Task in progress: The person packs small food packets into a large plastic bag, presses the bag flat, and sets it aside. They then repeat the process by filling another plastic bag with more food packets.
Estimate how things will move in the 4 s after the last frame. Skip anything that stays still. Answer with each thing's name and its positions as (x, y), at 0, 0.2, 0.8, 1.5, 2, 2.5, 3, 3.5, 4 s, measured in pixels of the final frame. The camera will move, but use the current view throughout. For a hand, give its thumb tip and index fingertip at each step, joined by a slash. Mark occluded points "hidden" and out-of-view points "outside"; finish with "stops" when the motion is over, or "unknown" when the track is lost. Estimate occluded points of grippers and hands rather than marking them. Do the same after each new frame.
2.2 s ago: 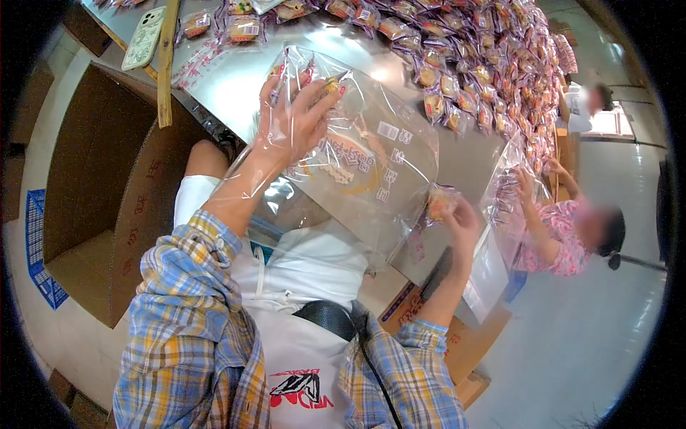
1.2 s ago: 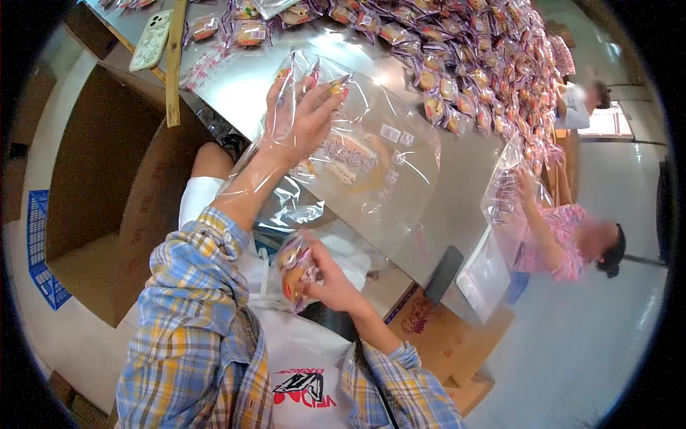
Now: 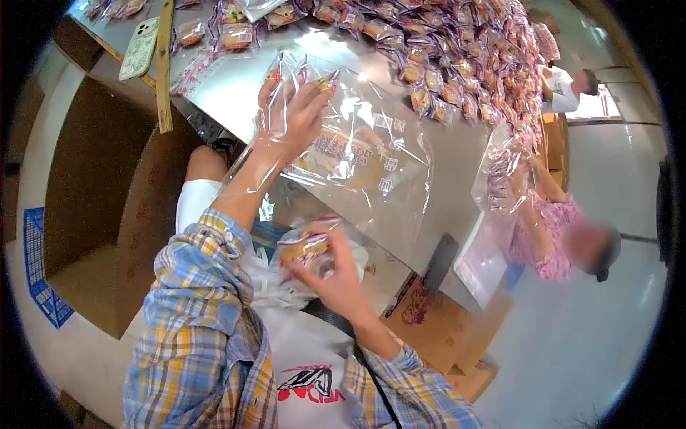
large clear printed plastic bag: (330, 164) (329, 165) (334, 159) (329, 152) stops
pair of purple-edged pastry packets: (308, 249) (328, 224) (341, 162) (349, 130) (344, 118) (343, 115) (342, 122) (350, 124) (354, 127)
left hand: (320, 114)/(329, 92) (318, 115)/(328, 93) (318, 110)/(328, 89) (317, 121)/(326, 90) (312, 119)/(325, 87) (316, 121)/(329, 91) (319, 120)/(336, 105) (306, 122)/(326, 110) (320, 120)/(330, 106)
right hand: (297, 265)/(317, 226) (308, 238)/(338, 203) (324, 172)/(362, 145) (364, 125)/(406, 122) (323, 122)/(360, 97) (345, 120)/(349, 100) (345, 121)/(347, 102) (367, 139)/(380, 129) (352, 140)/(378, 137)

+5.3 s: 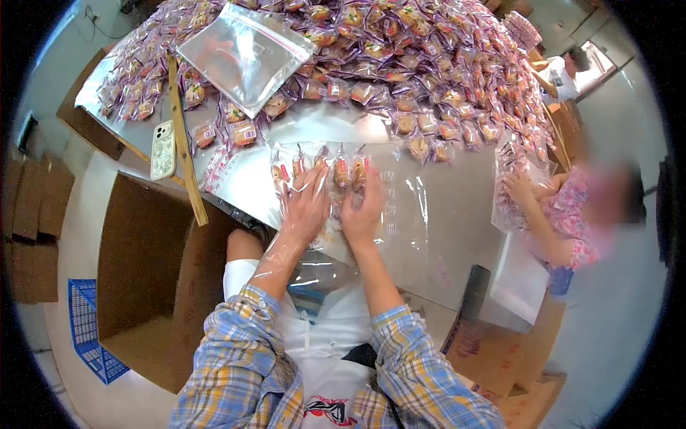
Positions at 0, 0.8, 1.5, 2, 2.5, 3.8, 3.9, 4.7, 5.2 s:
handful of purple-edged pastry packets: (420, 137) (420, 137) (420, 137) (426, 134) (429, 128) (397, 114) (398, 113) (386, 112) (430, 112)
left hand: (323, 195)/(325, 169) (331, 191)/(331, 163) (348, 195)/(357, 171) (343, 194)/(358, 170) (343, 197)/(356, 176) (344, 194)/(356, 172) (345, 194)/(357, 173) (344, 197)/(355, 182) (351, 192)/(356, 170)
right hand: (345, 190)/(372, 166) (358, 193)/(373, 174) (332, 335)/(317, 314) (399, 149)/(437, 121) (419, 136)/(440, 125) (381, 127)/(403, 106) (383, 127)/(404, 104) (377, 131)/(387, 103) (417, 121)/(436, 101)

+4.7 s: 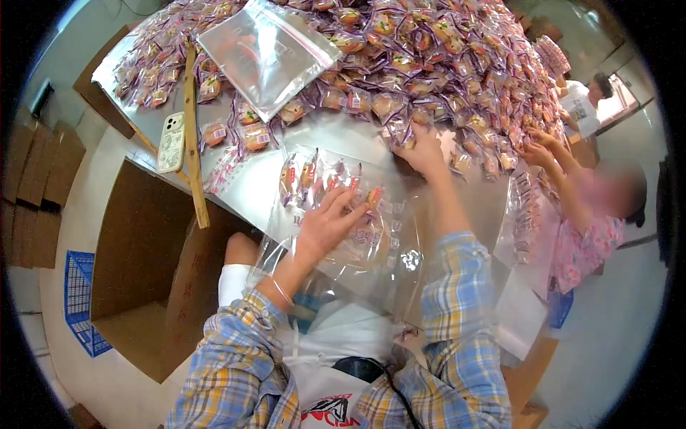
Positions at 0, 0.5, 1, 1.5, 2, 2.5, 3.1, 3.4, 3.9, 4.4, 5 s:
handful of purple-edged pastry packets: (407, 130) (452, 139) (471, 310) (432, 326) (330, 368) (306, 356) (322, 348) (310, 342) (303, 360) (291, 353) (308, 357)
left hand: (352, 219)/(365, 205) (360, 218)/(368, 195) (372, 217)/(372, 194) (305, 336)/(308, 336) (315, 380)/(332, 340) (249, 327)/(304, 312) (299, 347)/(293, 299) (303, 341)/(289, 300) (288, 384)/(294, 318) (286, 361)/(286, 310) (318, 377)/(303, 325)
right hand: (395, 150)/(409, 121) (438, 147)/(462, 128) (492, 333)/(480, 299) (464, 344)/(428, 312) (324, 390)/(320, 379) (314, 405)/(331, 338) (339, 393)/(334, 335) (323, 380)/(320, 321) (323, 389)/(337, 334) (311, 374)/(313, 338) (336, 372)/(340, 342)

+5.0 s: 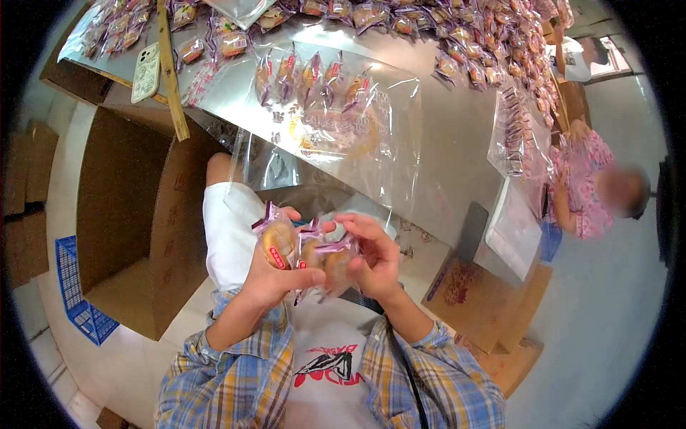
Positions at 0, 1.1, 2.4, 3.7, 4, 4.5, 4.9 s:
handful of purple-edged pastry packets: (308, 253) (334, 251) (335, 240) (315, 294) (312, 280) (319, 279) (315, 271)
left hand: (323, 276)/(298, 215) (334, 277)/(301, 214) (312, 258)/(285, 212) (304, 303)/(279, 263) (290, 298)/(258, 261) (325, 299)/(294, 264) (312, 285)/(288, 243)
right hand: (344, 264)/(344, 223) (426, 271)/(441, 193) (377, 238)/(423, 207) (362, 306)/(346, 284) (368, 280)/(354, 259) (360, 261)/(341, 262) (365, 278)/(364, 255)

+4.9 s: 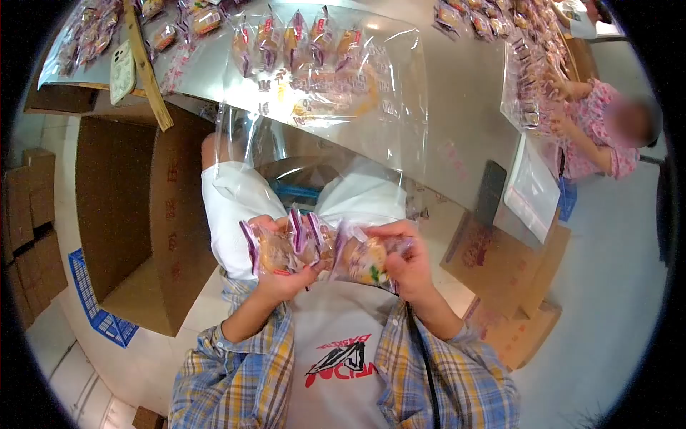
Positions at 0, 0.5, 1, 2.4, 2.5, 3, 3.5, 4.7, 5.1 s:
handful of purple-edged pastry packets: (319, 252) (324, 245) (322, 240) (340, 200) (339, 208) (329, 202) (329, 200) (334, 208) (329, 209)
left hand: (319, 266)/(288, 223) (327, 261)/(299, 219) (319, 257)/(294, 213) (291, 222)/(291, 174) (284, 216)/(284, 168) (280, 188)/(297, 167) (309, 197)/(313, 176) (333, 221)/(330, 174) (323, 219)/(320, 187)
right hand: (376, 257)/(373, 230) (324, 287)/(339, 244) (318, 302)/(332, 242) (333, 240)/(359, 171) (344, 241)/(356, 177) (307, 251)/(345, 178) (318, 250)/(349, 174) (341, 221)/(345, 176) (332, 229)/(341, 172)

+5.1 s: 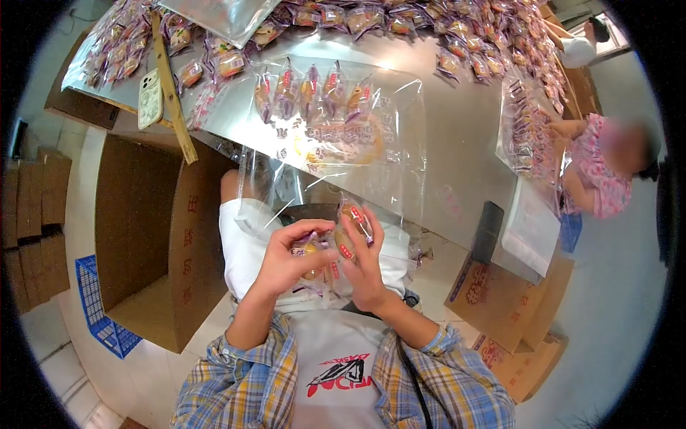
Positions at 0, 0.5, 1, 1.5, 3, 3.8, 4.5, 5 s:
handful of purple-edged pastry packets: (336, 248) (337, 241) (336, 242) (340, 241) (334, 249) (320, 251) (324, 244) (329, 246)
left hand: (330, 257)/(329, 228) (326, 240)/(318, 225) (330, 254)/(323, 215) (338, 245)/(327, 207) (313, 261)/(303, 224) (311, 261)/(303, 229) (319, 261)/(312, 218) (318, 266)/(313, 206)
right hand: (338, 265)/(347, 216) (334, 288)/(352, 211) (302, 294)/(352, 226) (306, 280)/(358, 233) (341, 260)/(355, 248) (301, 297)/(317, 244) (312, 289)/(329, 250) (313, 301)/(348, 248)

